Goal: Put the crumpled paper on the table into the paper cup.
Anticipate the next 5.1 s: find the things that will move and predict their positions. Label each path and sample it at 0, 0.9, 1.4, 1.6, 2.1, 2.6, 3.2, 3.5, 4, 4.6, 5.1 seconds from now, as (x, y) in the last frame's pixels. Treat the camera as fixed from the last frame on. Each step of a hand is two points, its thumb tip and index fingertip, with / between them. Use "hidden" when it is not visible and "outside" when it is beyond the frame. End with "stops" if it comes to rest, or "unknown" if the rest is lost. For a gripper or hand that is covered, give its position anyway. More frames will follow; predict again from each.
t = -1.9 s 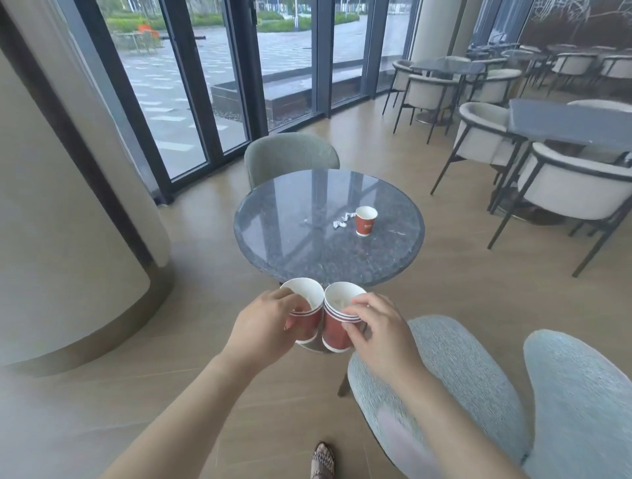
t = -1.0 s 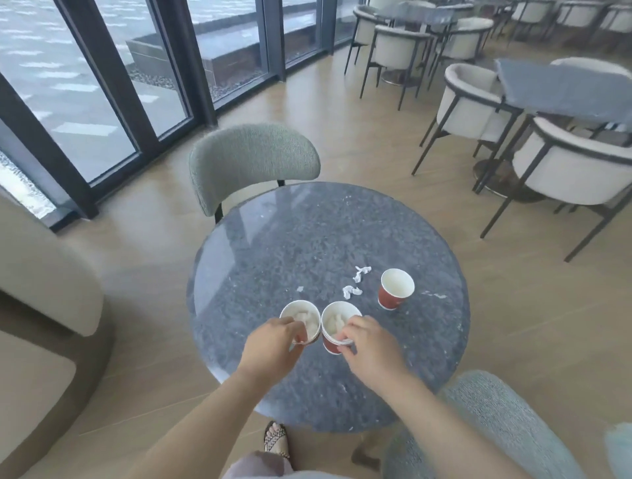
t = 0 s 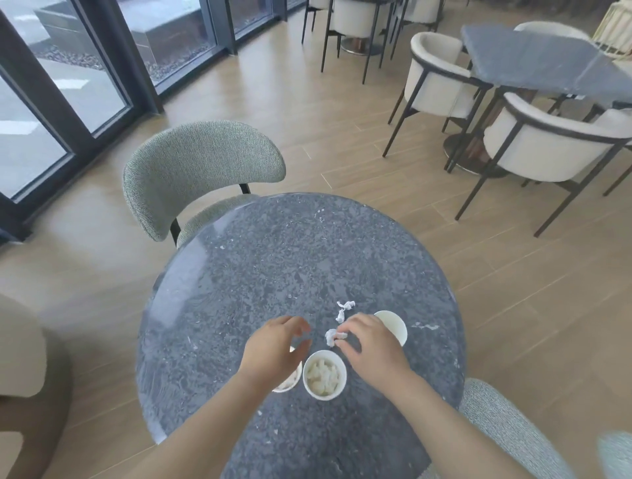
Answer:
stack of red paper cups: (288, 375) (288, 375) (288, 375) (288, 375) (288, 375) (291, 367) (262, 336) (241, 339) (294, 319) (287, 340) (288, 327)
red paper cup: (392, 327) (392, 327) (392, 327) (386, 332) (370, 344) (372, 352) (318, 327) (292, 340) (305, 346) hidden hidden
crumpled white paper: (345, 309) (347, 309) (330, 307) (320, 311) (288, 352) hidden hidden hidden hidden hidden hidden
left hand: (309, 337)/(308, 328) (341, 313)/(349, 304) (333, 305)/(334, 303) (324, 310)/(327, 306) (291, 355)/(294, 341) (301, 385)/(298, 339) (269, 352)/(261, 305) (250, 356)/(239, 306) (298, 337)/(294, 287) (292, 356)/(292, 312) (291, 343)/(293, 300)
right hand: (337, 338)/(337, 332) (373, 289)/(371, 287) (366, 301)/(365, 304) (376, 320)/(370, 316) (379, 328)/(368, 330) (381, 337)/(371, 338) (330, 310)/(321, 310) (299, 323)/(293, 322) (343, 313)/(338, 301) (338, 328)/(330, 318) (339, 326)/(333, 329)

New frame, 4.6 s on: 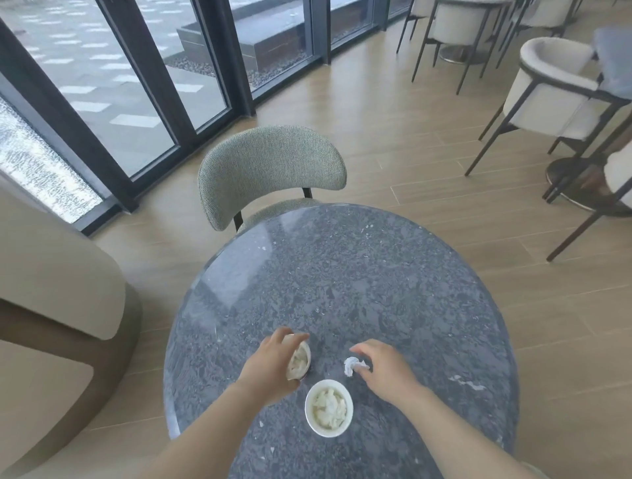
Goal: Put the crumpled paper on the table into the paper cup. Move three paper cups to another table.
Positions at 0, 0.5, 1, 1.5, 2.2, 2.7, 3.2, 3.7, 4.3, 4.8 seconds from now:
stack of red paper cups: (297, 359) (302, 344) (297, 361) (285, 384) (278, 428) outside hidden hidden hidden hidden
stack of red paper cups: (329, 408) (329, 408) (329, 408) (326, 406) (330, 443) outside hidden hidden hidden hidden
red paper cup: hidden hidden hidden hidden (257, 473) outside hidden hidden hidden hidden
crumpled white paper: (354, 365) (357, 361) (327, 391) hidden hidden hidden hidden hidden hidden hidden
left hand: (298, 377)/(308, 330) (301, 362)/(313, 317) (307, 377)/(304, 333) (286, 402)/(292, 370) (269, 426)/(293, 421) outside unknown
right hand: (356, 360)/(350, 346) (358, 358)/(352, 359) (331, 390)/(318, 378) (320, 441)/(321, 421) (331, 466)/(328, 456) outside unknown

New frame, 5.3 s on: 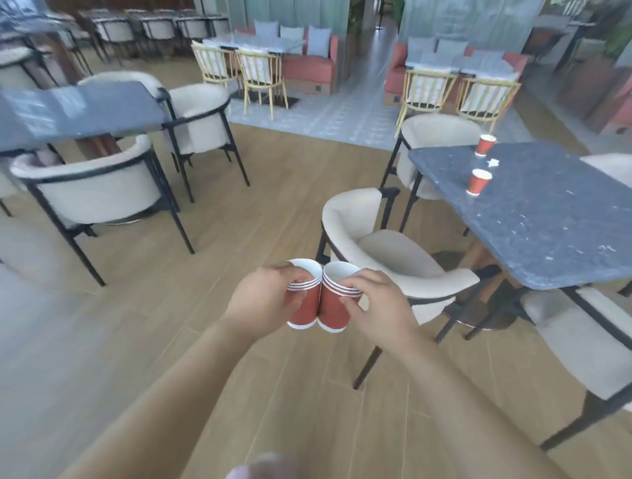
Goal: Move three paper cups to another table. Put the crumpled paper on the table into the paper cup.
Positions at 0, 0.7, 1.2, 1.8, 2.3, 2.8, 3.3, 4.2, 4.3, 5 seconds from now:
stack of red paper cups: (305, 288) (198, 122) (236, 84) (329, 89) (362, 95) (397, 102) (455, 113) (480, 121) (480, 121) (491, 112)
stack of red paper cups: (338, 295) (224, 135) (253, 100) (341, 105) (371, 110) (405, 117) (460, 132) (482, 145) (475, 150) (474, 146)
red paper cup: (303, 311) (199, 135) (236, 94) (326, 96) (357, 99) (391, 105) (448, 116) (473, 123) (473, 123) (485, 115)
left hand: (297, 291)/(311, 282) (194, 121)/(203, 117) (232, 87)/(240, 83) (324, 91)/(331, 90) (357, 97)/(361, 96) (393, 104)/(396, 103) (449, 116)/(451, 115) (475, 123)/(479, 121) (474, 123)/(478, 121) (484, 114)/(487, 112)
right hand: (345, 297)/(338, 286) (228, 129)/(223, 123) (257, 94)/(253, 89) (341, 100)/(341, 96) (366, 103)/(368, 101) (399, 109)/(402, 109) (453, 124)/(456, 124) (475, 134)/(477, 135) (472, 139)/(474, 140) (476, 133)/(479, 134)

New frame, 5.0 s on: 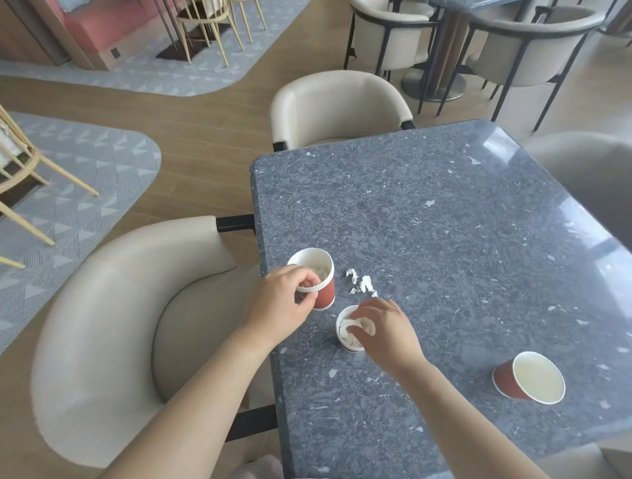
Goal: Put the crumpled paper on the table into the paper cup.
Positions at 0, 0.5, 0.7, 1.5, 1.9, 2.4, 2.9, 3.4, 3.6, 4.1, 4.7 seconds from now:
stack of red paper cups: (314, 277) (321, 266) (325, 273) (334, 266) (321, 293) (311, 347) (330, 402) (325, 401) (330, 402) (369, 402) (396, 383)
red paper cup: (323, 296) (327, 284) hidden hidden hidden hidden hidden hidden hidden hidden hidden
crumpled white paper: (362, 283) (362, 283) (362, 283) (360, 291) (376, 312) (400, 371) (377, 392) (327, 398) hidden hidden hidden
left hand: (311, 294)/(317, 288) (315, 282)/(321, 280) (319, 290)/(324, 288) (340, 283)/(339, 263) (325, 313)/(326, 296) (317, 373)/(316, 357) (330, 443)/(335, 406) (317, 433)/(319, 375) (323, 431)/(332, 377) (370, 432)/(377, 375) (399, 414)/(404, 359)
right hand: (349, 325)/(349, 317) (363, 305)/(363, 297) (366, 294)/(365, 287) (356, 297)/(350, 281) (371, 314)/(366, 310) (399, 372)/(390, 366) (368, 393)/(364, 383) (333, 417)/(340, 391) (351, 423)/(354, 399) (407, 422)/(413, 403) (428, 401)/(422, 391)

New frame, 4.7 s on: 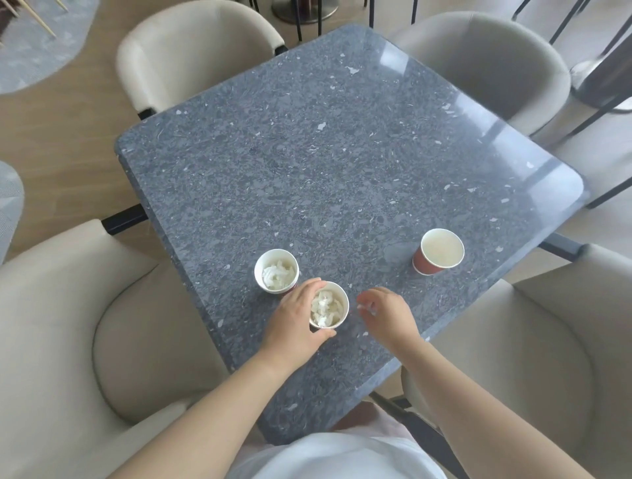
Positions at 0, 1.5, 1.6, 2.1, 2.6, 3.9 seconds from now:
stack of red paper cups: (327, 305) (372, 292) (372, 292) (372, 292) (372, 292) (381, 287)
stack of red paper cups: (276, 272) (341, 233) (364, 225) (447, 226) (448, 245) (421, 255)
red paper cup: (438, 251) (438, 251) (438, 251) (438, 251) hidden (411, 274)
left hand: (335, 330)/(326, 281) (334, 250)/(344, 240) (357, 240)/(363, 233) (430, 247)/(443, 245) (436, 257)/(451, 249) (384, 285)/(386, 282)
right hand: (363, 308)/(356, 302) (380, 301)/(379, 290) (395, 292)/(394, 282) (459, 277)/(465, 257) (448, 270)/(452, 246) (417, 290)/(408, 264)

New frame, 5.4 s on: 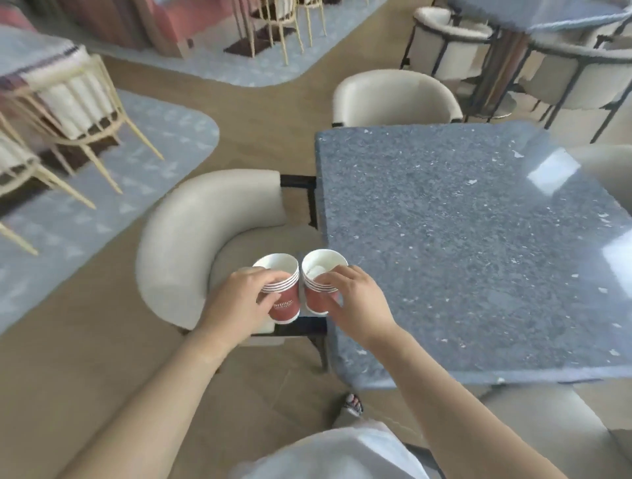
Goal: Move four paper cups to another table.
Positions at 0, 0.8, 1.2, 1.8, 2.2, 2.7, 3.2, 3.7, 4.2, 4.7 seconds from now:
stack of red paper cups: (280, 283) outside hidden hidden hidden hidden hidden hidden hidden hidden
stack of red paper cups: (322, 278) outside hidden hidden hidden hidden hidden hidden hidden hidden
red paper cup: (284, 307) outside hidden hidden hidden hidden hidden hidden hidden hidden
red paper cup: (318, 301) outside hidden hidden hidden hidden hidden hidden hidden hidden
left hand: (276, 294)/(288, 275) outside unknown
right hand: (323, 295)/(319, 286) outside unknown

